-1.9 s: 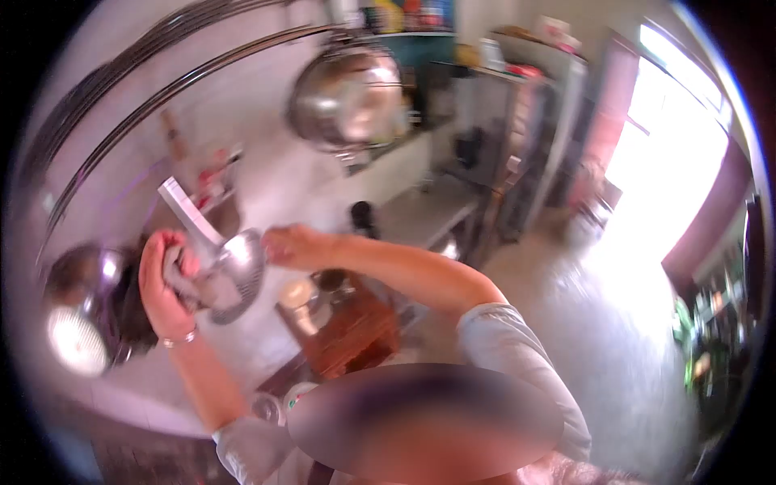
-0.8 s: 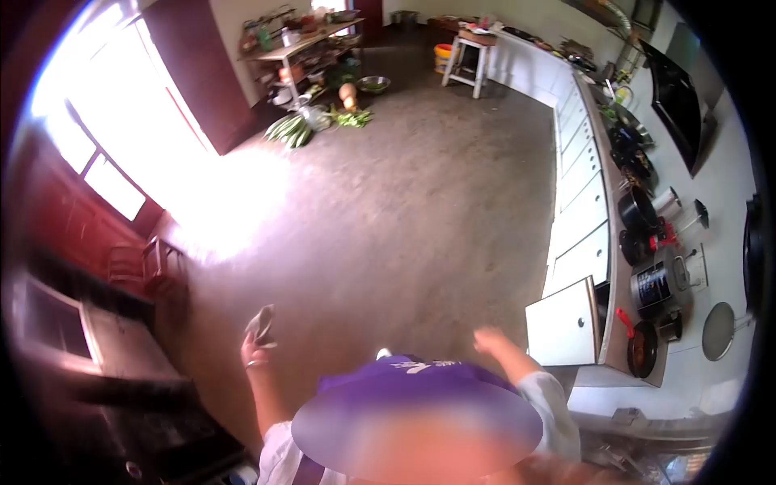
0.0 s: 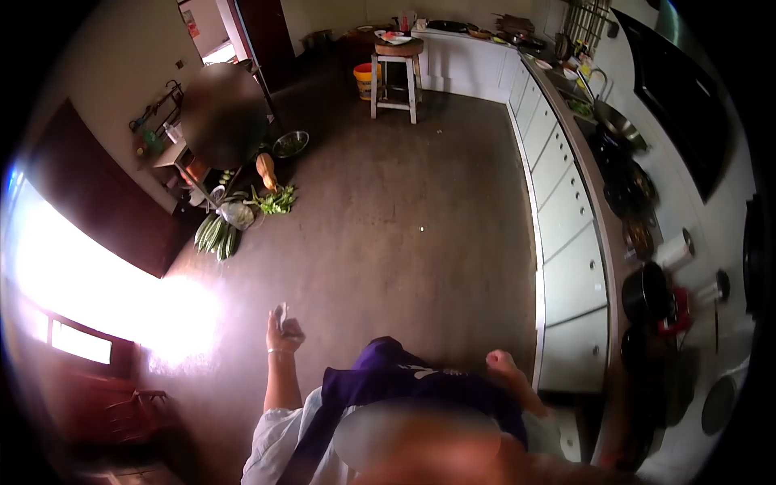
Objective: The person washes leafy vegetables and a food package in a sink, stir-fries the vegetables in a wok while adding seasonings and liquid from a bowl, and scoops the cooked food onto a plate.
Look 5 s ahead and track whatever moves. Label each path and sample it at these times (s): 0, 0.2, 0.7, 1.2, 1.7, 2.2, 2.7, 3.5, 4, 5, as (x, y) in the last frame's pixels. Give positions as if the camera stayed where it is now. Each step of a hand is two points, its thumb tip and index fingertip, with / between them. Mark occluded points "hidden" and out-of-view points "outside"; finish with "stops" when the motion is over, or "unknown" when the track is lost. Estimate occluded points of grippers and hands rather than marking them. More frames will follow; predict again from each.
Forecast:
small grey cloth: (284, 320) (296, 259) (418, 132) (456, 94) (488, 92) (522, 59) (515, 42) stops
left hand: (273, 310)/(281, 307) (288, 247)/(294, 244) (418, 103)/(423, 108) (457, 68)/(458, 71) (459, 51)/(460, 55) (446, 44)/(447, 46) (440, 34)/(441, 36) (436, 44)/(434, 46) stops
right hand: (487, 360)/(489, 359) (482, 285)/(483, 287) (502, 232)/(505, 239) (462, 64)/(460, 67) (486, 71)/(487, 72) (512, 43)/(510, 44) (464, 30)/(462, 31) (461, 13)/(462, 16) stops

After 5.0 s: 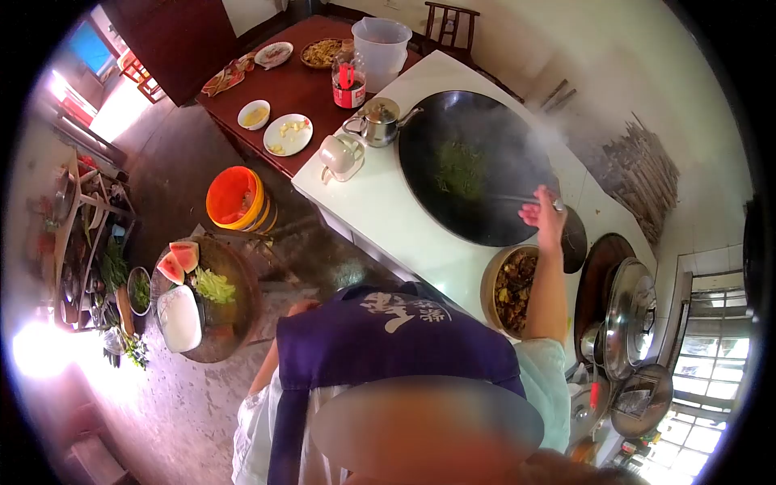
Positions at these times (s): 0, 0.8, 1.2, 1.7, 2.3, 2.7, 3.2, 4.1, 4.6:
long metal spatula: (512, 200) (497, 190) (511, 188) (510, 188) (506, 157) (484, 205) (473, 224) stops
yellow seasoning pouch: (554, 336) (554, 336) (554, 336) (554, 336) (554, 336) (554, 336) (554, 336) (571, 343) (522, 242)
left hand: (320, 307)/(319, 305) (326, 307)/(324, 306) (327, 306)/(325, 304) (327, 304)/(324, 302) (324, 308)/(321, 306) (331, 305)/(328, 303) (344, 298)/(340, 295) (419, 272)/(418, 269) (493, 265)/(499, 261)
right hand: (546, 187)/(538, 194) (537, 189)/(526, 194) (547, 188)/(539, 194) (526, 198)/(523, 198) (508, 178)/(509, 175) (492, 256)/(488, 254) (482, 286)/(481, 280) (577, 354)/(576, 352) (541, 275)/(538, 266)

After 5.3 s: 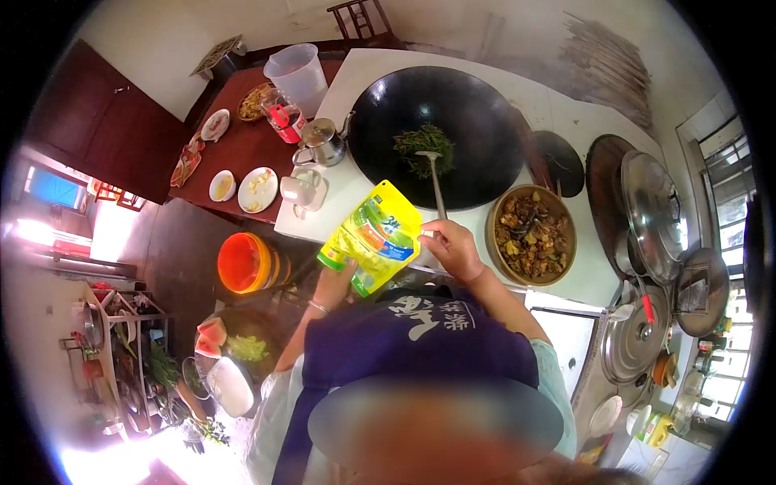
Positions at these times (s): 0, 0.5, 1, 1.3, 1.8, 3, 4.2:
yellow seasoning pouch: (375, 238) (391, 213) (410, 209) (402, 120) (425, 108) (421, 104) (509, 199)
left hand: (355, 263)/(355, 261) (360, 238)/(361, 239) (365, 224)/(367, 229) (366, 149)/(362, 149) (388, 116)/(382, 112) (379, 119)/(375, 114) (465, 214)/(466, 219)
right hand: (423, 241)/(428, 230) (443, 235)/(442, 224) (466, 239)/(461, 238) (491, 254)/(489, 247) (496, 284)/(499, 277) (501, 284)/(501, 277) (554, 223)/(565, 211)

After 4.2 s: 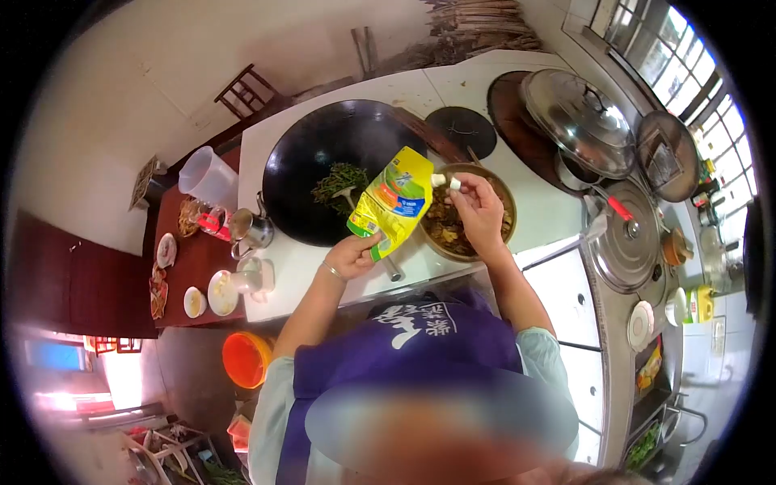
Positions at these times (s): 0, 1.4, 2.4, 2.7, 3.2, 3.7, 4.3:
long metal spatula: (355, 206) (355, 206) (354, 178) (322, 164) (337, 191) (321, 177) (307, 164)
yellow seasoning pouch: (394, 201) (533, 168) (418, 162) stops
left hand: (377, 233)/(381, 236) (383, 235)/(391, 237) (236, 318)/(238, 320) (232, 316)/(234, 316) (230, 306)/(232, 306) stops
right hand: (455, 195)/(459, 177) (548, 179)/(550, 189) (358, 143)/(366, 152) (335, 152)/(339, 155) (350, 161)/(354, 169) (334, 167)/(342, 166) (324, 171)/(326, 166)

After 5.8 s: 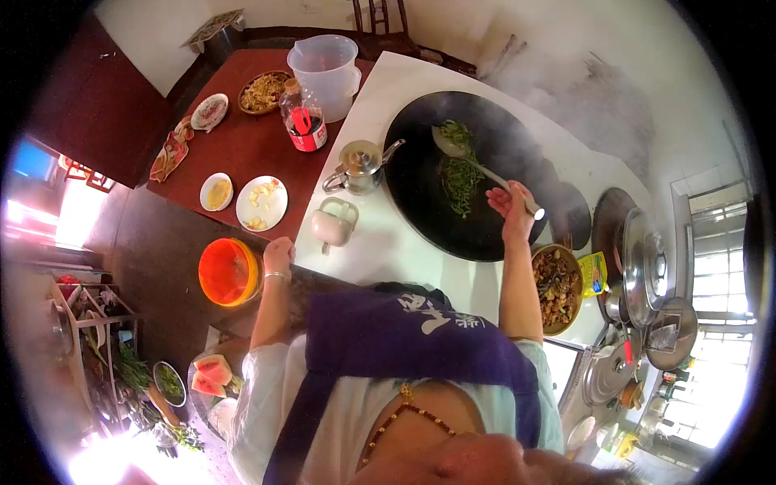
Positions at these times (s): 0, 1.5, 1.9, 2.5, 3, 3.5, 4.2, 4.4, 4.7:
long metal spatula: (487, 173) (475, 162) (532, 213) (518, 233) (514, 219) (496, 166) (462, 217) (458, 240) (462, 235)
left hand: (289, 240)/(289, 243) (290, 243)/(290, 241) (289, 243)/(289, 241) (289, 243)/(289, 241) (291, 243)/(290, 240) (290, 245)/(293, 251) (288, 262)/(291, 262) (329, 339)/(331, 338) (347, 412)/(348, 408)
right hand: (514, 187)/(507, 183) (485, 202)/(482, 195) (549, 208)/(545, 208) (566, 220)/(557, 227) (550, 212)/(542, 219) (505, 162)/(507, 164) (467, 270)/(461, 267) (463, 284)/(456, 286) (426, 321)/(426, 315)

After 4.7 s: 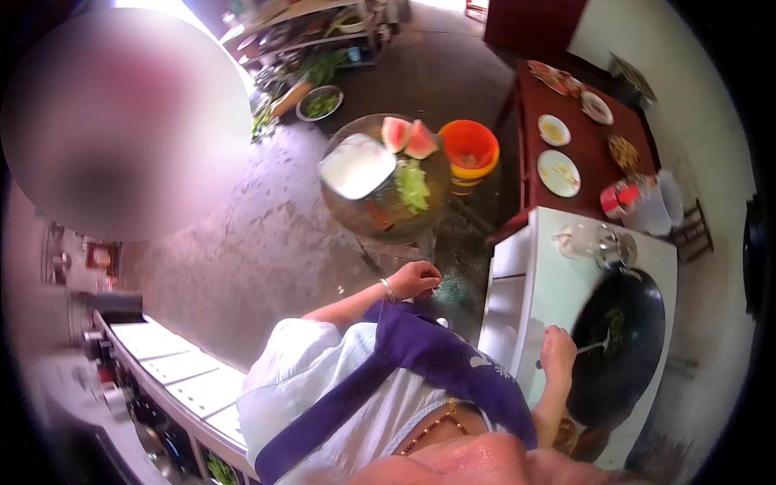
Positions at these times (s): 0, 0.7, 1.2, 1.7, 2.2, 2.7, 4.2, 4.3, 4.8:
long metal spatula: (586, 349) (586, 349) (586, 349) (586, 349) (605, 386) (595, 418) (604, 407) stops
white square dish: (356, 166) (358, 166) (320, 222) (496, 276) (607, 325) (630, 317) (628, 309) (629, 312) (608, 302)
left hand: (439, 280)/(439, 281) (223, 248)/(225, 247) (283, 220)/(305, 220) (471, 273)/(482, 265) (603, 317)/(607, 311) (622, 306)/(626, 303) (612, 295)/(626, 288) (610, 296)/(628, 290) (591, 287)/(606, 281)
right hand: (549, 334)/(547, 334) (354, 188)/(350, 189) (351, 251)/(346, 259) (545, 331)/(544, 332) (607, 388)/(607, 389) (619, 441)/(608, 433) (625, 411)/(620, 411) (622, 403)/(618, 403) (627, 415)/(620, 414)

